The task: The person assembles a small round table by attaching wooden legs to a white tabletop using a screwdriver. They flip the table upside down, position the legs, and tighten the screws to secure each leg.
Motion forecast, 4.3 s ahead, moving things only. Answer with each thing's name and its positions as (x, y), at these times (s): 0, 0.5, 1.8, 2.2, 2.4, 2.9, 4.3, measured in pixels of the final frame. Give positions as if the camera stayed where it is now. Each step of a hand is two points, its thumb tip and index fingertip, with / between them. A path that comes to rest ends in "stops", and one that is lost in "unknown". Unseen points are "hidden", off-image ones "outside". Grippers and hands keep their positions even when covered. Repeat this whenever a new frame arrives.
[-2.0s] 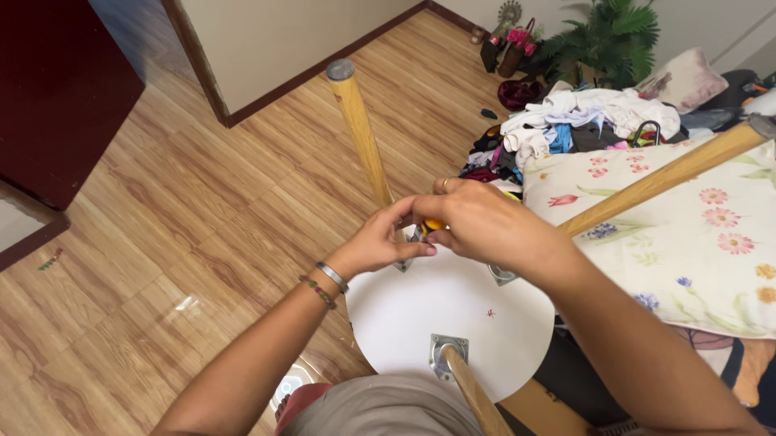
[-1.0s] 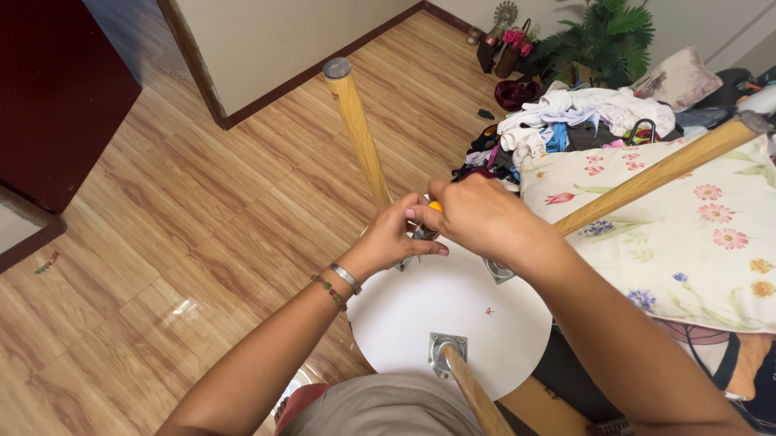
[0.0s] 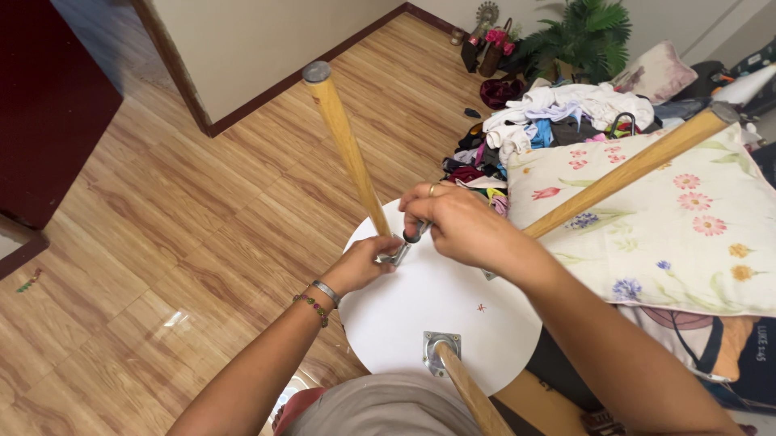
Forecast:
yellow and black screwdriver: (413, 230) (417, 226) (406, 215) (408, 216) (412, 218) (597, 229) outside
left hand: (395, 268)/(400, 245) (391, 271)/(394, 260) (394, 270)/(390, 267) (392, 271)/(391, 265) (394, 271)/(389, 266) (471, 290)/(469, 288) (529, 319)/(551, 321)
right hand: (436, 224)/(413, 227) (409, 208)/(438, 188) (408, 211)/(415, 182) (408, 214)/(418, 178) (421, 213)/(428, 175) (649, 221)/(699, 172) outside

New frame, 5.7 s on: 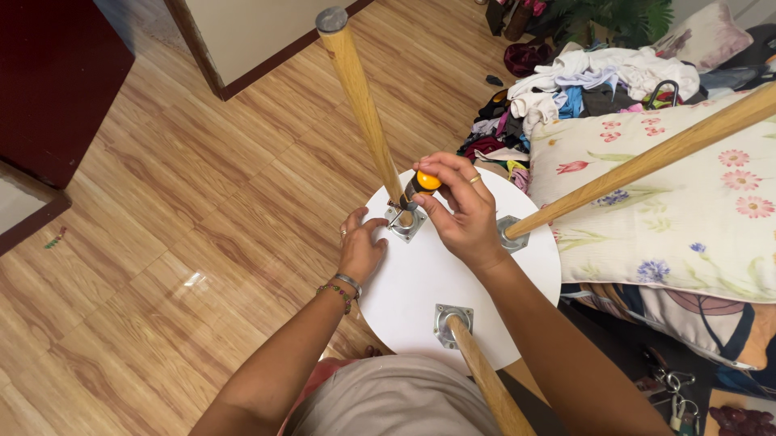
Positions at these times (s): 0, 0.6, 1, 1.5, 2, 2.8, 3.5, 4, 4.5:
yellow and black screwdriver: (415, 194) (412, 193) (410, 193) (400, 195) (407, 187) stops
left hand: (385, 244)/(387, 224) (385, 243)/(389, 224) (383, 243)/(390, 224) (378, 242)/(387, 224) (379, 244)/(390, 223) (392, 219)/(393, 209) stops
right hand: (417, 198)/(421, 167) (412, 197)/(416, 167) (410, 199)/(410, 171) (388, 202)/(397, 167) (397, 192)/(409, 156) (381, 180)/(420, 146) (383, 187)/(412, 150) stops

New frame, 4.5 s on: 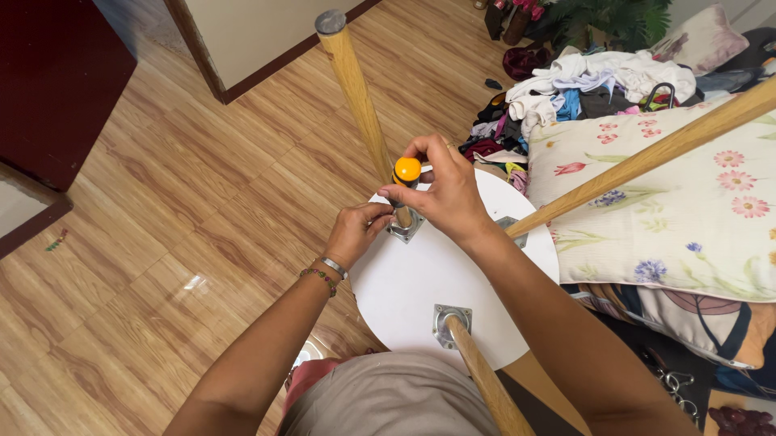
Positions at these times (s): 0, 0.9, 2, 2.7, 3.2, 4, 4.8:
yellow and black screwdriver: (403, 187) (407, 184) (381, 180) (398, 181) (397, 176) (388, 185) (388, 177)
left hand: (392, 219)/(389, 210) (400, 220)/(401, 208) (400, 207)/(393, 186) (415, 202)/(404, 181) (407, 199)/(406, 178) (415, 198)/(398, 180) (412, 204)/(391, 167)
right hand: (380, 191)/(408, 155) (403, 192)/(410, 158) (374, 159)/(396, 183) (391, 169)/(412, 157) (395, 197)/(389, 165) (393, 192)/(390, 169) (386, 191)/(391, 173)

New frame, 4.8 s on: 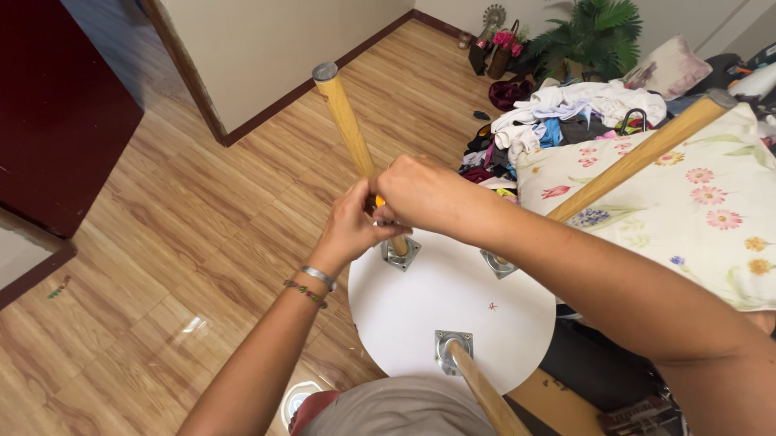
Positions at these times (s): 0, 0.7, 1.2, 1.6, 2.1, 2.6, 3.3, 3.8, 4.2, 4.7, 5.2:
yellow and black screwdriver: (382, 207) (388, 208) (385, 215) (388, 209) (383, 208) (393, 207) (403, 213) (407, 222) (405, 212) (646, 235) outside
left hand: (407, 231)/(386, 198) (416, 225)/(392, 193) (395, 225)/(396, 206) (405, 234)/(392, 201) (412, 233)/(390, 207) (410, 234)/(393, 211) (394, 241)/(383, 225) (385, 260)/(387, 252) (388, 260)/(384, 252) (473, 284)/(471, 279) (556, 378)/(560, 379)
right hand: (381, 220)/(385, 203) (375, 212)/(391, 195) (396, 217)/(386, 211) (391, 220)/(380, 203) (386, 220)/(398, 202) (386, 215)/(395, 190) (409, 215)/(396, 209) (385, 220)/(400, 196) (406, 206)/(423, 179) (746, 207)/(724, 182) (725, 366)/(730, 365)

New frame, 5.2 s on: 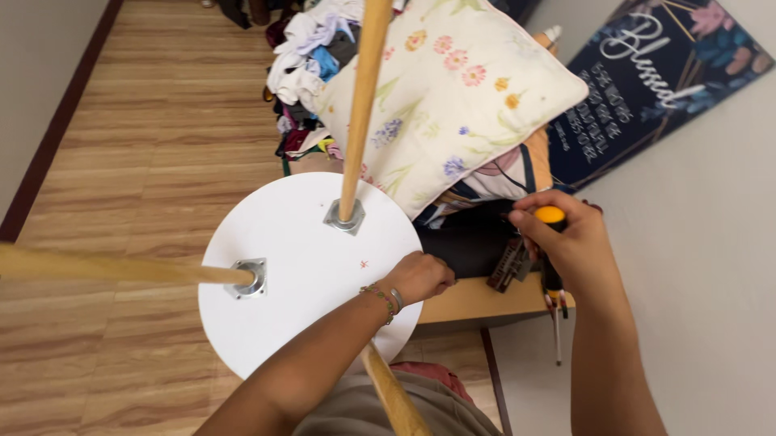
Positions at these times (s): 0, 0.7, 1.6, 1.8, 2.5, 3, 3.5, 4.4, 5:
yellow and black screwdriver: (553, 266) (505, 212) (190, 211) (178, 216) (159, 224) (152, 229) (144, 228) (140, 262) (139, 225)
wooden table leg with metal plate: (109, 269) (109, 269) (109, 269) (109, 269) (109, 269) (109, 269) (109, 269) (109, 269) (88, 253)
left hand: (443, 288)/(447, 285) (417, 261)/(426, 254) (224, 276)/(227, 265) (217, 281)/(220, 265) (216, 289)/(224, 268) (215, 287)/(225, 264) (214, 272)/(211, 252) (181, 252)/(159, 237) (181, 252)/(171, 239)
right hand: (515, 216)/(518, 212) (520, 140)/(524, 137) (142, 184)/(161, 181) (128, 187)/(146, 186) (106, 205)/(124, 204) (101, 212)/(119, 210) (108, 217)/(113, 210) (59, 211)/(69, 220) (56, 194)/(91, 216)

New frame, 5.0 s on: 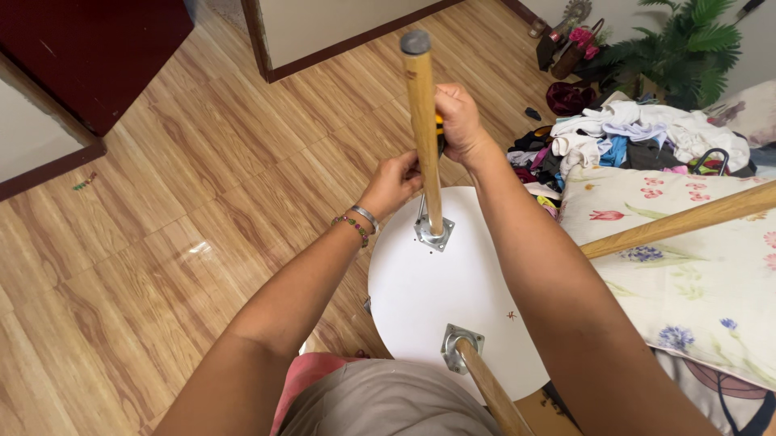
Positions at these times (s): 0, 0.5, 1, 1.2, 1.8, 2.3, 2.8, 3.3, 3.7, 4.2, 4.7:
yellow and black screwdriver: (438, 140) (442, 140) (445, 160) (444, 155) (441, 140) (434, 144) (449, 141) stops
wooden table leg with metal plate: (427, 136) (430, 140) (415, 152) (412, 149) (437, 134) (432, 133) (444, 131) (434, 132) (429, 127) (436, 130) (434, 132)
left hand: (425, 176)/(428, 163) (423, 180)/(430, 170) (431, 170)/(440, 158) (432, 160)/(441, 148) (442, 173)/(428, 150) (436, 171)/(435, 154) (440, 169)/(441, 144) (440, 178)/(437, 149) (440, 187)/(433, 162) stops
right hand: (428, 83)/(425, 110) (431, 79)/(429, 98) (431, 85)/(436, 117) (425, 88)/(430, 115) (430, 78)/(449, 100) (419, 100)/(428, 105) (447, 117)/(446, 103) (440, 129)/(444, 107) (457, 129)/(459, 91) (442, 129)/(458, 107) (453, 131)/(456, 93)

